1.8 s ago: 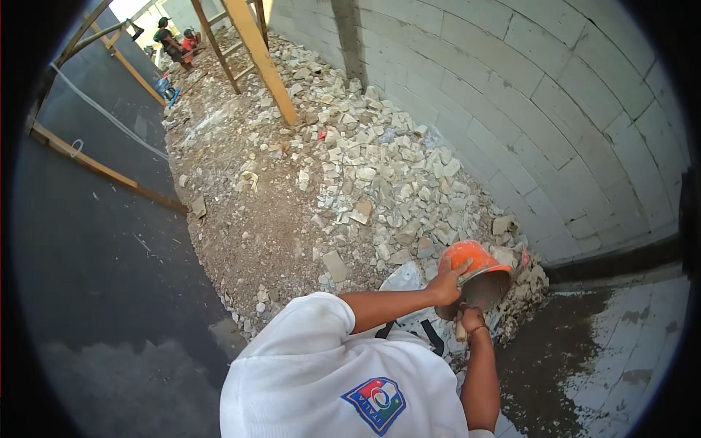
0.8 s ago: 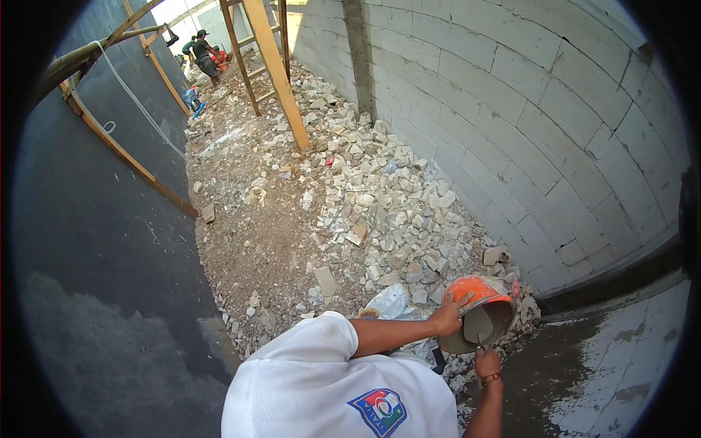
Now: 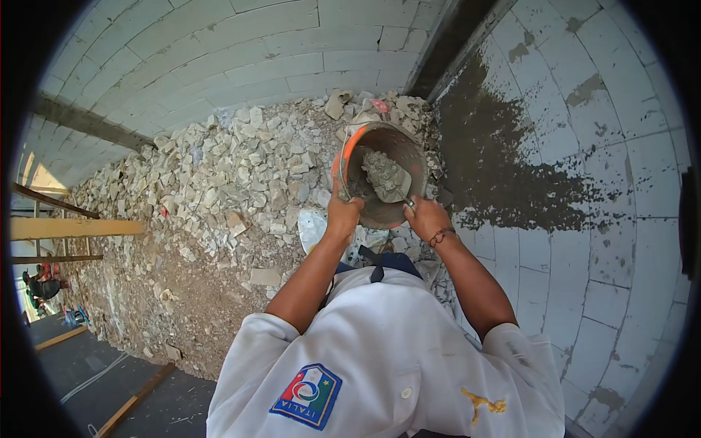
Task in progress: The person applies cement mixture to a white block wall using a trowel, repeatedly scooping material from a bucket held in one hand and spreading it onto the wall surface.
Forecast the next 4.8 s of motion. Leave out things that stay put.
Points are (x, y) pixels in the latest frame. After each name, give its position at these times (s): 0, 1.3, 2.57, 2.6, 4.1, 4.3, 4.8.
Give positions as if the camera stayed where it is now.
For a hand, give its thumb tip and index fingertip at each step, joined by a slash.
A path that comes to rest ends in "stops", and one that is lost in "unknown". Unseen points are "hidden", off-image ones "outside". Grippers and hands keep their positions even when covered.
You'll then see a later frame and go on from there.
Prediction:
orange bucket with wire handle: (380, 175) (355, 206) (330, 217) (323, 221) (319, 230) (326, 222) (343, 218)
trowel with wooden handle: (395, 187) (384, 205) (352, 218) (347, 220) (530, 179) (507, 204) (554, 177)
left hand: (361, 202)/(343, 170) (331, 224)/(322, 197) (318, 241)/(315, 231) (311, 246)/(307, 234) (306, 252)/(306, 248) (311, 243)/(311, 238) (329, 235)/(327, 232)
right hand: (405, 206)/(414, 199) (401, 225)/(403, 218) (383, 232)/(388, 226) (382, 232)/(386, 226) (528, 186)/(529, 184) (501, 212)/(503, 209) (549, 192)/(546, 188)

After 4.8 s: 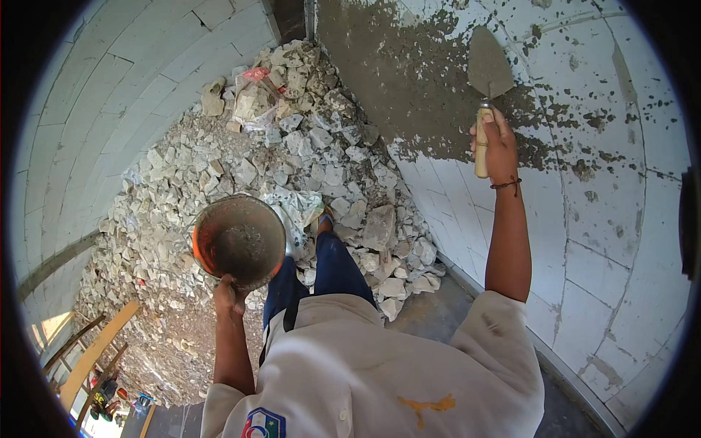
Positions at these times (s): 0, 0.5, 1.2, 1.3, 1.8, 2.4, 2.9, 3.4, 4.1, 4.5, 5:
orange bucket with wire handle: (239, 242) (248, 240) (248, 248) (251, 247) (242, 246) (267, 221) (199, 215) (170, 225) (200, 230) (200, 236) (201, 257)
trowel with wooden handle: (487, 85) (518, 124) (450, 63) (437, 107) (447, 35) (268, 212) (207, 209) (181, 235) (199, 237) (186, 249) outside
left hand: (229, 271)/(233, 262) (236, 267)/(241, 260) (240, 277)/(244, 271) (242, 277)/(246, 270) (234, 275)/(238, 267) (249, 244)/(235, 209) (187, 246)/(175, 214) (170, 259)/(147, 229) (187, 265)/(172, 230) (198, 267)/(197, 258) (203, 283)/(201, 275)
right hand: (484, 113)/(480, 105) (508, 159)/(512, 150) (449, 82)/(450, 81) (437, 119)/(441, 117) (444, 55)/(449, 52) (295, 237)/(291, 217) (213, 241)/(226, 226) (201, 253)/(206, 240) (214, 258)/(224, 245) (209, 258)/(217, 247) outside

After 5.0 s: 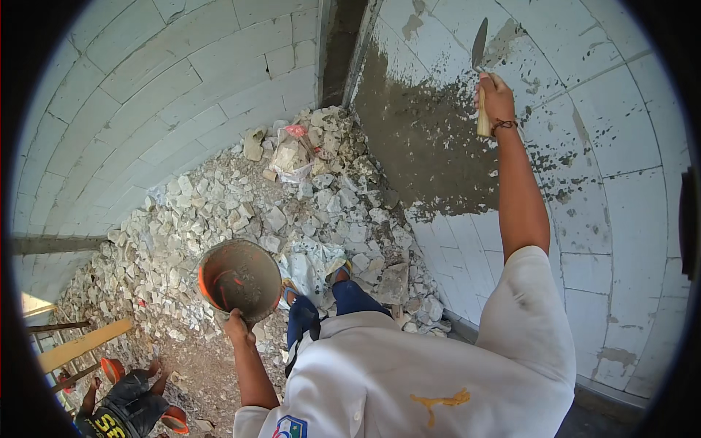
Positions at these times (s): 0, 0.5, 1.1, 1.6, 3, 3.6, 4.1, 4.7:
orange bucket with wire handle: (240, 281) (294, 190) (298, 193) (272, 222) (310, 197) (318, 192) (241, 303) (262, 260)
trowel with wooden handle: (480, 62) (306, 186) (289, 234) (272, 237) hidden (324, 199) (372, 123) (427, 234)
left hand: (239, 306)/(235, 300) (273, 238)/(249, 211) (252, 242)/(245, 196) (254, 263)/(247, 247) (313, 240)/(302, 195) (300, 233)/(282, 211) (243, 330)/(242, 326) (256, 294)/(260, 295)
right hand: (479, 73)/(474, 75) (319, 205)/(317, 191) (293, 248)/(302, 250) (295, 249)/(301, 237) (346, 221)/(348, 220) (346, 220)/(347, 208) (386, 119)/(384, 126) (423, 251)/(427, 251)

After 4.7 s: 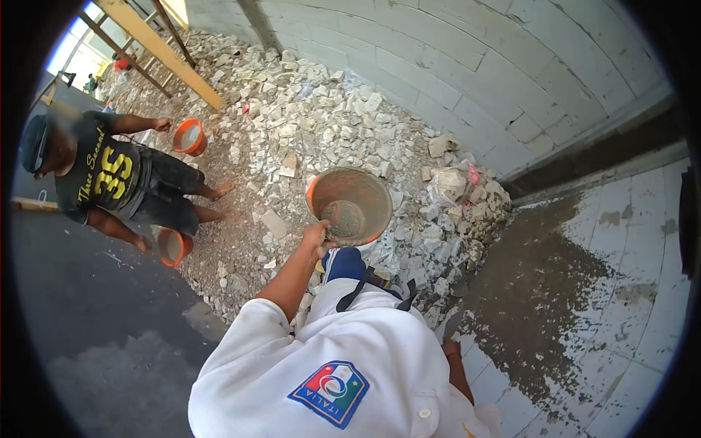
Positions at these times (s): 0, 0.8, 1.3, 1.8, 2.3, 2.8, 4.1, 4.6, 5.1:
orange bucket with wire handle: (349, 207) (297, 120) stops
trowel with wooden handle: (452, 328) (478, 268) (433, 286) (397, 265) (355, 313) (371, 376) (258, 345) (293, 400) (333, 422)
orange bucket with wire handle: (173, 245) (173, 245) (173, 245) (173, 245) (173, 245) (191, 282) (192, 276) (223, 290) (278, 333)
left hand: (328, 219)/(329, 223) (258, 242)/(267, 245) (213, 290)/(219, 292) (185, 234)/(192, 237) (179, 272)/(178, 267) (185, 272)/(188, 269) (179, 260)/(179, 266) (203, 280)/(206, 285) (248, 313)/(243, 324)
right hand: (437, 335)/(438, 338) (468, 278)/(470, 279) (429, 300)/(433, 300) (385, 286)/(390, 283) (345, 328)/(351, 326) (349, 384)/(355, 383) (251, 369)/(261, 363) (273, 419)/(279, 414) outside/(324, 434)

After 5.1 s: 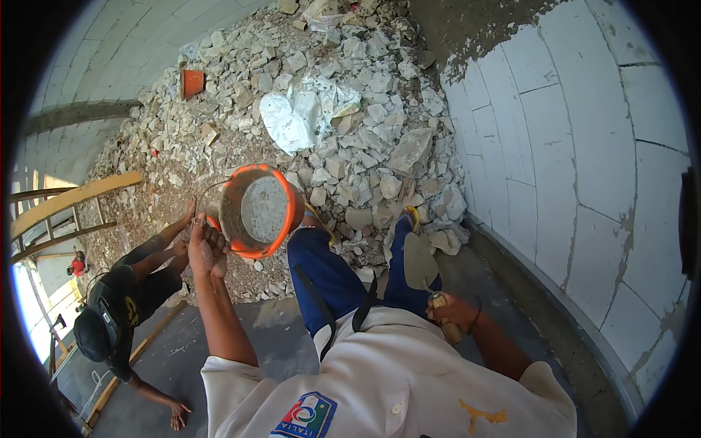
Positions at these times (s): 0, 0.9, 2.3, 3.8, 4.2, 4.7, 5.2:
trowel with wooden handle: (425, 276) (393, 169) (361, 164) (367, 133) (379, 144) (366, 159) (384, 153)
orange bucket with wire handle: (260, 210) (355, 147) (341, 160) (339, 164) (346, 160) (344, 157) (338, 156)
left hand: (200, 209)/(206, 226) (352, 144)/(351, 159) (329, 147)/(338, 149) stops
right hand: (429, 313)/(430, 302) (401, 190)/(400, 180) (359, 164)/(363, 167) (377, 142)/(382, 140) (384, 150)/(386, 147) (370, 164)/(375, 171) (392, 152)/(397, 150)

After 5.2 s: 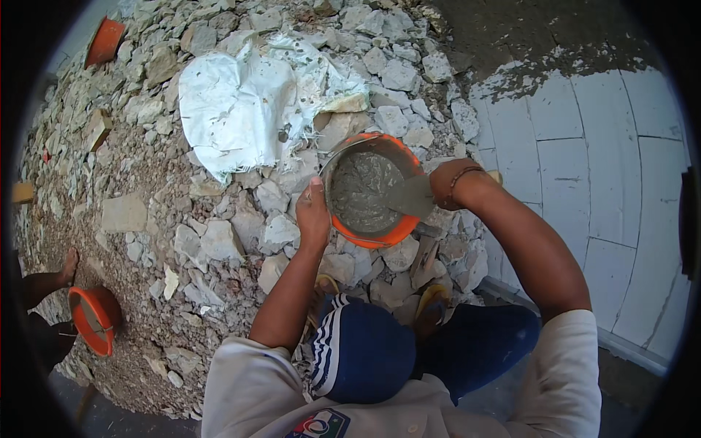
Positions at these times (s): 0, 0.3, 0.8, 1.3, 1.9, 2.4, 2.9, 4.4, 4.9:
trowel with wooden handle: (421, 195) (384, 217) (387, 195) (375, 196) (475, 99) (386, 212) (370, 192) (385, 205) (487, 172)
orange bucket with wire handle: (372, 191) (372, 193) (368, 192) (349, 192) (348, 197) (371, 192) (356, 193) (369, 192) (351, 192)
left hand: (314, 175)/(328, 178) (312, 179)/(328, 182) (300, 172)/(317, 179) (283, 179)/(295, 179) (280, 183)/(296, 184) (303, 179)/(317, 191) (291, 181)/(305, 179) (302, 174)/(320, 181) (286, 177)/(299, 176)
right hand: (443, 194)/(446, 190) (394, 227)/(403, 224) (407, 218)/(413, 209) (410, 211)/(410, 197) (490, 126)/(491, 122) (405, 231)/(409, 224) (412, 211)/(413, 198) (409, 224)/(414, 219) (531, 204)/(509, 205)

